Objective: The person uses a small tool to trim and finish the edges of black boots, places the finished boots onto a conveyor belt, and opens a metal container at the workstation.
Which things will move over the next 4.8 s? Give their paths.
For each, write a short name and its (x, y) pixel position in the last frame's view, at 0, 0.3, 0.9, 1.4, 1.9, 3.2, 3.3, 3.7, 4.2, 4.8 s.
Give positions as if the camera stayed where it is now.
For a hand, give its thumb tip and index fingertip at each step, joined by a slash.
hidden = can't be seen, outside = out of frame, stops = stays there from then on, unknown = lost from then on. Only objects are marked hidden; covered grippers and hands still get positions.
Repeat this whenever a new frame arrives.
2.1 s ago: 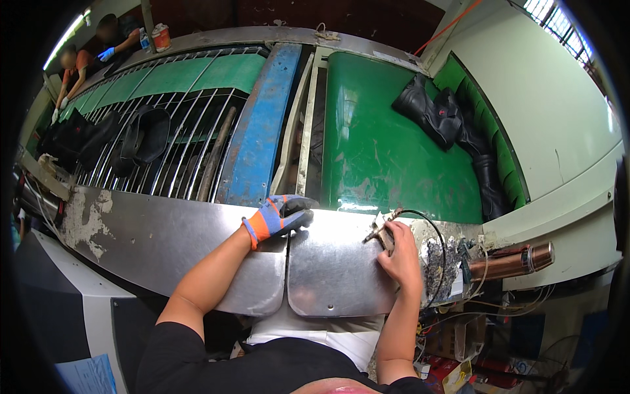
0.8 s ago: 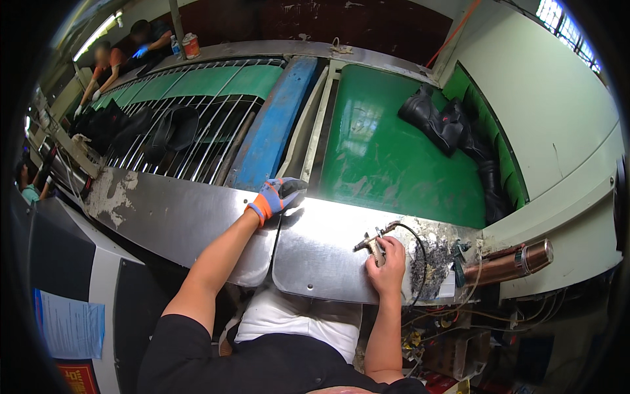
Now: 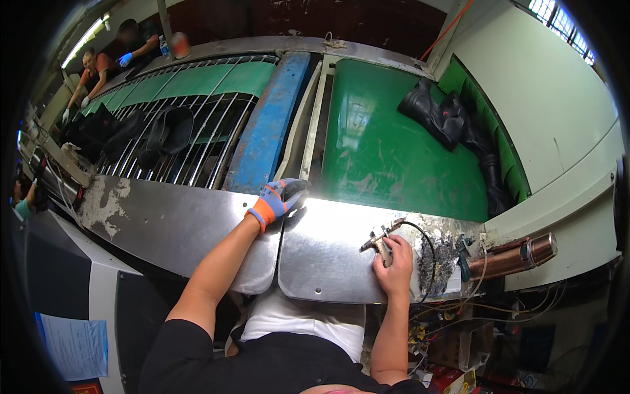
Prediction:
small metal nozzle gun with hose: (381, 244) (381, 245) (378, 237) (378, 237) (378, 237) (378, 237) (379, 238) (381, 239) (380, 241) (412, 294)
black leather boot: (167, 134) (167, 134) (167, 134) (167, 134) (167, 134) (167, 134) (167, 134) (192, 146) (190, 221) (202, 268)
left hand: (303, 196)/(307, 186) (304, 196)/(308, 186) (303, 194)/(306, 183) (301, 192)/(305, 182) (301, 191)/(305, 183) (292, 182)/(288, 162) (272, 159)/(262, 133) (178, 130)/(172, 125) (152, 260)/(155, 250) (254, 218)/(265, 184)
right hand: (380, 256)/(387, 241) (380, 256)/(388, 240) (361, 343)/(349, 341) (351, 338)/(357, 342) (361, 246)/(364, 239) (378, 249)/(385, 235) (377, 264)/(389, 248) (373, 262)/(389, 243) (374, 258)/(390, 239) (403, 294)/(417, 273)

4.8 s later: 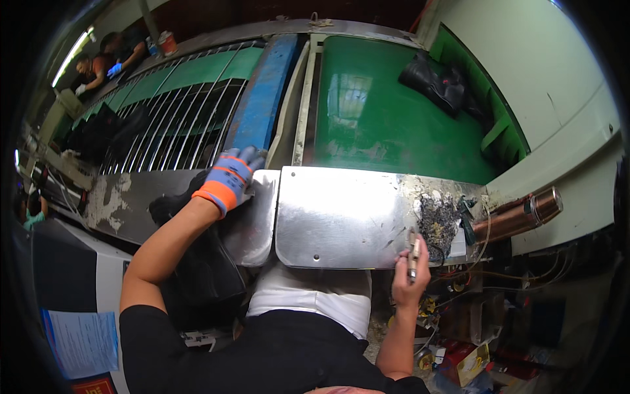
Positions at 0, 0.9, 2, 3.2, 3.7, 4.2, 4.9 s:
small metal nozzle gun with hose: (412, 256) (314, 215) (295, 208) (280, 214) (292, 226) (316, 262) (354, 272)
black leather boot: (202, 246) (237, 200) (232, 192) (197, 185) (220, 188) (229, 189) (250, 172)
left hand: (249, 193)/(257, 158) (223, 140)/(218, 88) (219, 91)/(237, 73) (166, 246)/(181, 240) (235, 279)/(252, 274) (248, 262)/(281, 274) (239, 232)/(253, 225)
right hand: (405, 258)/(418, 235) (306, 226)/(309, 193) (285, 216)/(290, 192) (265, 206)/(264, 196) (277, 224)/(275, 211) (306, 269)/(301, 254) (348, 278)/(350, 260)

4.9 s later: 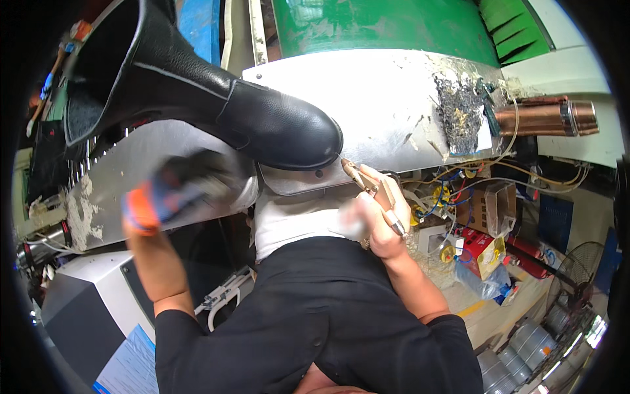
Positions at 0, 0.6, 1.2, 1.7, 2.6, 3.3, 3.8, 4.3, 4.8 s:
small metal nozzle gun with hose: (376, 193) (370, 136) (348, 173) (427, 143) (434, 133) (444, 132) (444, 132) (440, 138) (429, 134)
black leather boot: (197, 98) (187, 181) (180, 181) (170, 164) outside stops
black leather boot: (49, 153) (49, 153) (49, 153) (49, 153) (49, 153) (49, 153) (69, 131) (119, 173) (129, 194)
left hand: (206, 182)/(222, 163) (147, 218)/(123, 200) (138, 221)/(120, 206) (81, 196)/(84, 160) (276, 82)/(275, 56) (83, 90)/(70, 90) (62, 130)/(54, 143) (145, 242)/(131, 239) (134, 121)/(106, 103)
right hand: (365, 196)/(360, 170) (359, 136)/(344, 116) (334, 175)/(335, 145) (418, 143)/(420, 116) (426, 131)/(432, 108) (438, 131)/(448, 109) (438, 132)/(449, 110) (433, 132)/(444, 109) (421, 133)/(430, 107)

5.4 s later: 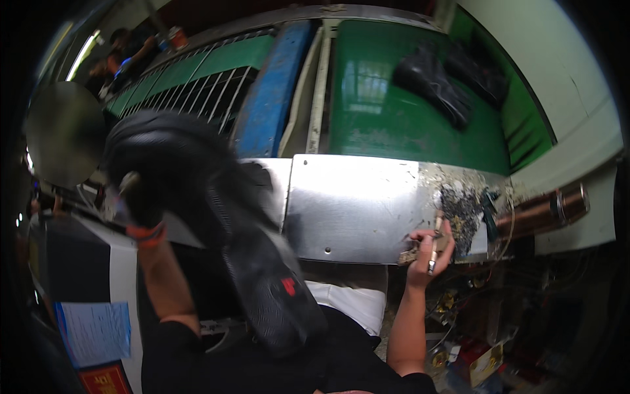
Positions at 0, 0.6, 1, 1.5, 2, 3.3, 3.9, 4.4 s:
small metal nozzle gun with hose: (434, 245) (371, 229) (336, 175) (332, 216) (318, 169) (333, 203) (307, 234) (350, 273)
black leather boot: (226, 222) (259, 162) (263, 156) (259, 191) (263, 193) (251, 204) (244, 173) (267, 170)
left hand: (125, 179)/(137, 154) (273, 122)/(266, 68) (253, 88)/(264, 60) (212, 97)/(227, 88) (204, 101)/(222, 86) (182, 162)/(198, 154) (236, 265)/(262, 270) (291, 244)/(326, 265)
right hand: (428, 238)/(445, 221) (351, 238)/(363, 205) (318, 178)/(331, 147) (320, 222)/(326, 199) (304, 176)/(312, 141) (319, 199)/(319, 184) (293, 233)/(299, 213) (337, 274)/(340, 254)

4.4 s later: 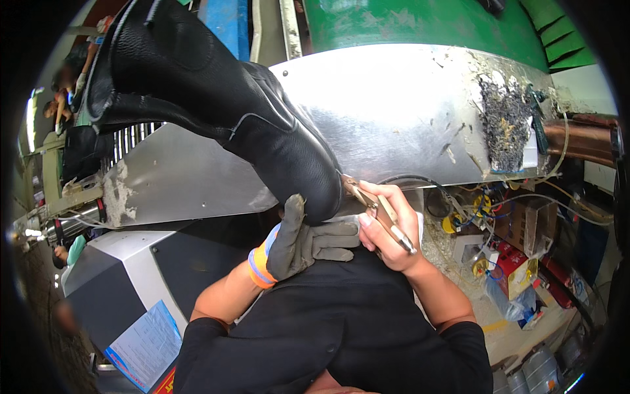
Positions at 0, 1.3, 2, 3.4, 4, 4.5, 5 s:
small metal nozzle gun with hose: (380, 211) (415, 117) (373, 170) (488, 146) (503, 157) (447, 85) (449, 79)
black leather boot: (226, 108) (221, 145) (222, 145) outside stops
left hand: (293, 194)/(347, 200) (163, 191)/(156, 171) (167, 180)/(164, 162) (274, 68)/(284, 57) (298, 78)/(305, 61) (311, 82)/(314, 59) (309, 81)/(314, 58)
right hand: (363, 216)/(361, 186) (398, 117)/(389, 93) (360, 166)/(373, 134) (478, 146)/(487, 118) (498, 142)/(511, 130) (451, 82)/(446, 54) (446, 81)/(447, 53)

